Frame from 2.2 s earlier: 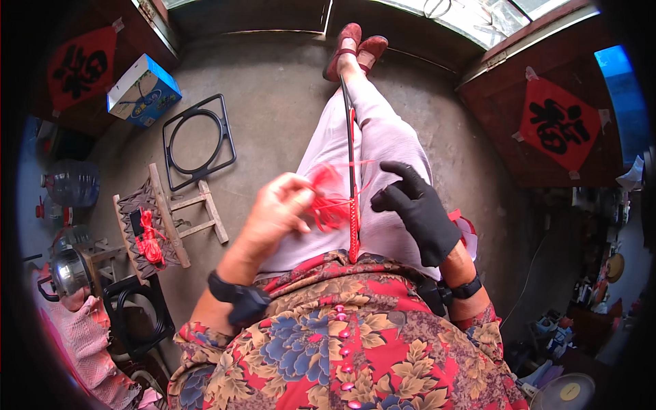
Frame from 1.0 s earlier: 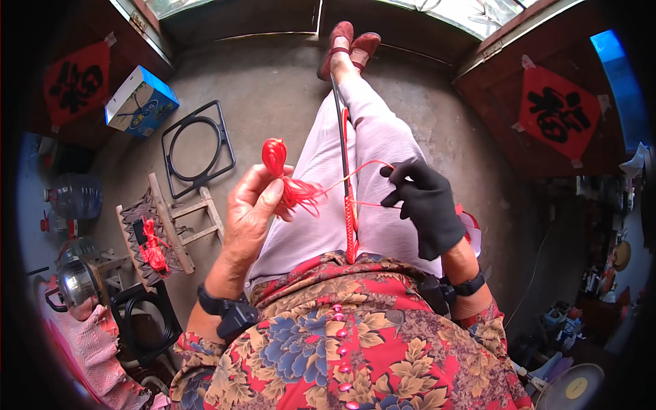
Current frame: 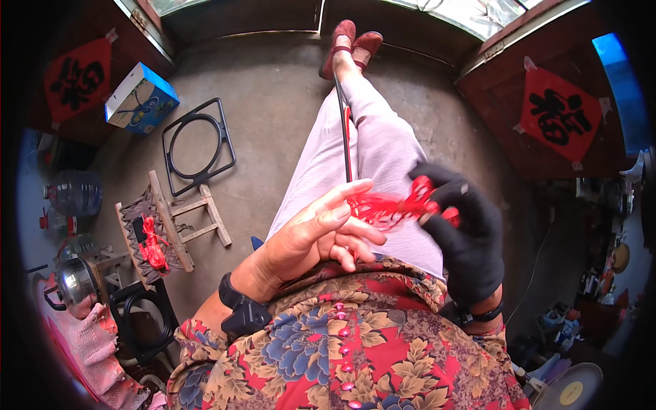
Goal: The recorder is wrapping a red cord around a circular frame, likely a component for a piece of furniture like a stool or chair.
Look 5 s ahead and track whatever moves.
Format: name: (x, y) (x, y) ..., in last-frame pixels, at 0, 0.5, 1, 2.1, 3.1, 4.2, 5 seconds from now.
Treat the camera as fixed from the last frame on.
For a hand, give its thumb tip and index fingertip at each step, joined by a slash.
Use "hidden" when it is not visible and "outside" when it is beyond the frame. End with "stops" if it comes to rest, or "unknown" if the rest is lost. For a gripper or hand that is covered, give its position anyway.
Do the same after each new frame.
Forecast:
red cord bundle: (402, 207) (397, 204) (356, 194) (395, 204) (352, 220) (456, 188) (344, 210)
left hand: (343, 207)/(367, 187) (336, 202)/(344, 187) (353, 209)/(346, 201) (330, 168)/(336, 173) (282, 242)/(292, 245) (303, 231)/(322, 238) (336, 225)/(341, 206)
right hand: (424, 223)/(440, 214) (428, 167)/(412, 172) (395, 181)/(394, 172) (396, 212)/(392, 196) (342, 232)/(339, 236) (477, 160)/(452, 158) (349, 218)/(344, 200)

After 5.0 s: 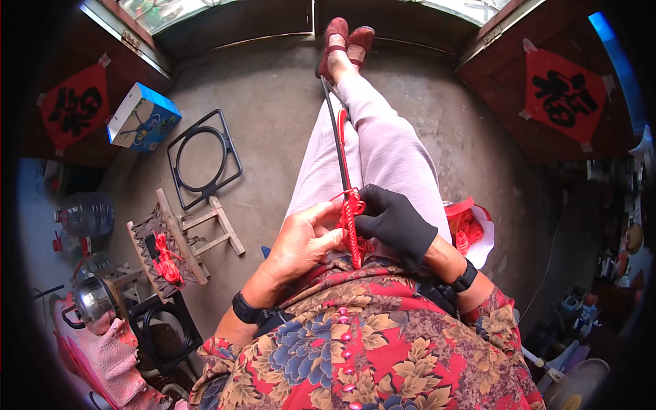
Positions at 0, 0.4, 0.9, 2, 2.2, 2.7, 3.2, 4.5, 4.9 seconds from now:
red cord bundle: (350, 215) (307, 200) (250, 213) (239, 226) (271, 228) (315, 218) (323, 210) stops
left hand: (342, 230)/(347, 210) (297, 198)/(307, 194) (228, 201)/(251, 194) (231, 211)/(251, 207) (274, 214)/(284, 211) (335, 220)/(334, 210) (348, 211)/(342, 194) (341, 205)/(339, 200) (340, 206)/(338, 200)
right hand: (356, 223)/(349, 204) (378, 203)/(373, 186) (358, 195)/(361, 164) (380, 184)/(367, 197) (404, 180)/(390, 203) (400, 220)/(384, 238) (400, 215)/(382, 228) (389, 209)/(376, 219) (391, 208)/(379, 215)

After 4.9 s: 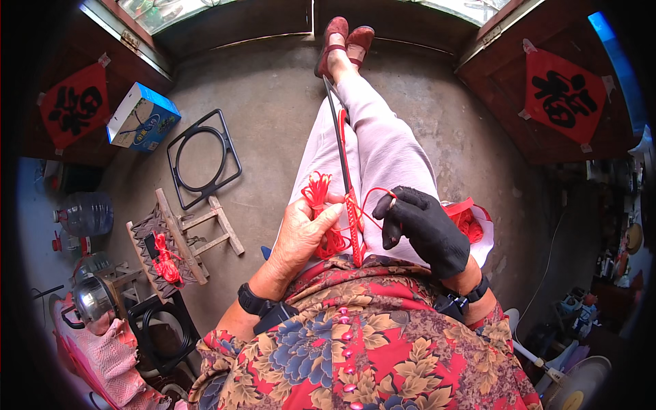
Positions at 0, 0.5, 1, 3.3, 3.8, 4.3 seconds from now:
red cord bundle: (322, 212) (322, 212) (321, 212) hidden (330, 202) (341, 204)
right hand: (391, 207)/(379, 215) (389, 202)/(379, 212) (386, 199)/(376, 208) (387, 199)/(373, 205) (387, 198)/(374, 204) (372, 214)/(368, 192)

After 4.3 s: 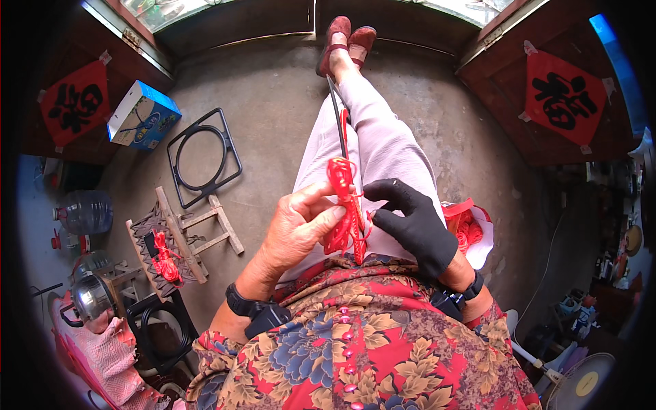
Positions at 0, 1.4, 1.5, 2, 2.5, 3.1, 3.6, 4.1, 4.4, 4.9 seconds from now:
red cord bundle: (341, 203) (472, 225) (474, 226) (501, 243) (433, 212) (407, 240) (444, 238) (444, 217) (460, 194) (458, 183)
black frame with red-wrapped ring: (345, 154) (370, 170) (374, 170) (453, 158) (355, 189) (310, 202) (300, 202) (299, 201) (298, 197) (295, 194)
left hand: (342, 210)/(349, 189) (374, 231)/(382, 197) (379, 234)/(387, 199) (467, 246)/(474, 204) (417, 239)/(408, 219) (392, 253)/(384, 256) (390, 261)/(378, 252) (388, 243)/(378, 247) (380, 229)/(377, 237) (368, 216)/(371, 227)
right hand: (372, 214)/(369, 191) (475, 205)/(468, 211) (478, 206)/(471, 212) (499, 232)/(490, 228) (422, 217)/(413, 214) (394, 251)/(385, 246) (446, 220)/(432, 234) (445, 198)/(428, 208) (462, 192)/(467, 181) (463, 184)/(466, 170)

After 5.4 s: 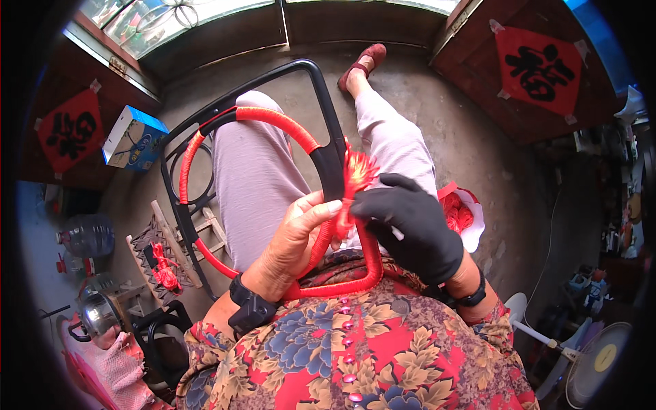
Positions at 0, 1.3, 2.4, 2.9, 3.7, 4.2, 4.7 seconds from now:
red cord bundle: (353, 190) (468, 193) (340, 209) (343, 221) (475, 131) (376, 211) (386, 183)
left hand: (339, 205)/(348, 197) (358, 217)/(350, 214) (343, 224)/(343, 204) (317, 190)/(340, 205) (336, 204)/(346, 211) (338, 202)/(343, 205) (344, 201)/(341, 202)
right hand: (373, 224)/(357, 213) (483, 185)/(465, 171) (361, 206)/(354, 166) (351, 234)/(342, 207) (472, 175)/(466, 156) (378, 186)/(360, 182) (404, 160)/(383, 150)

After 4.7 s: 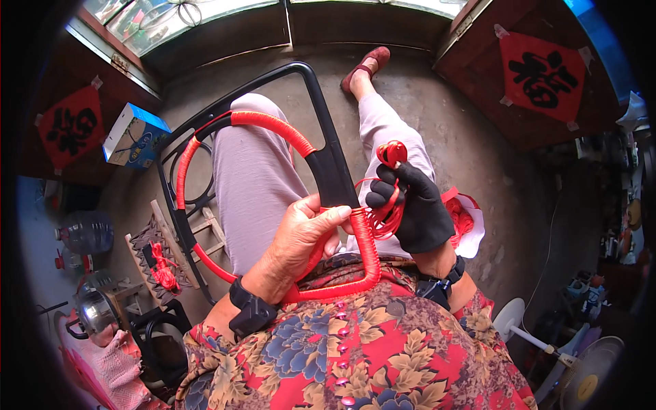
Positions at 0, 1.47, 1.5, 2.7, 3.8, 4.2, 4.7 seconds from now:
red cord bundle: (387, 190) (317, 198) (315, 199) (319, 199) (308, 200) (313, 204) (415, 181)
black frame with red-wrapped ring: (265, 190) (255, 193) (255, 193) (254, 193) (251, 198) (255, 192) (256, 191)
left hand: (345, 207)/(342, 207) (337, 220)/(340, 196) (337, 219)/(340, 196) (344, 223)/(342, 197) (343, 220)/(340, 195) (344, 225)/(338, 197) (348, 222)/(346, 192)
right hand: (406, 167)/(385, 156) (487, 330)/(488, 307) (487, 329)/(488, 307) (514, 329)/(508, 313) (585, 332)/(576, 332) (367, 182)/(356, 177) (445, 181)/(427, 165)

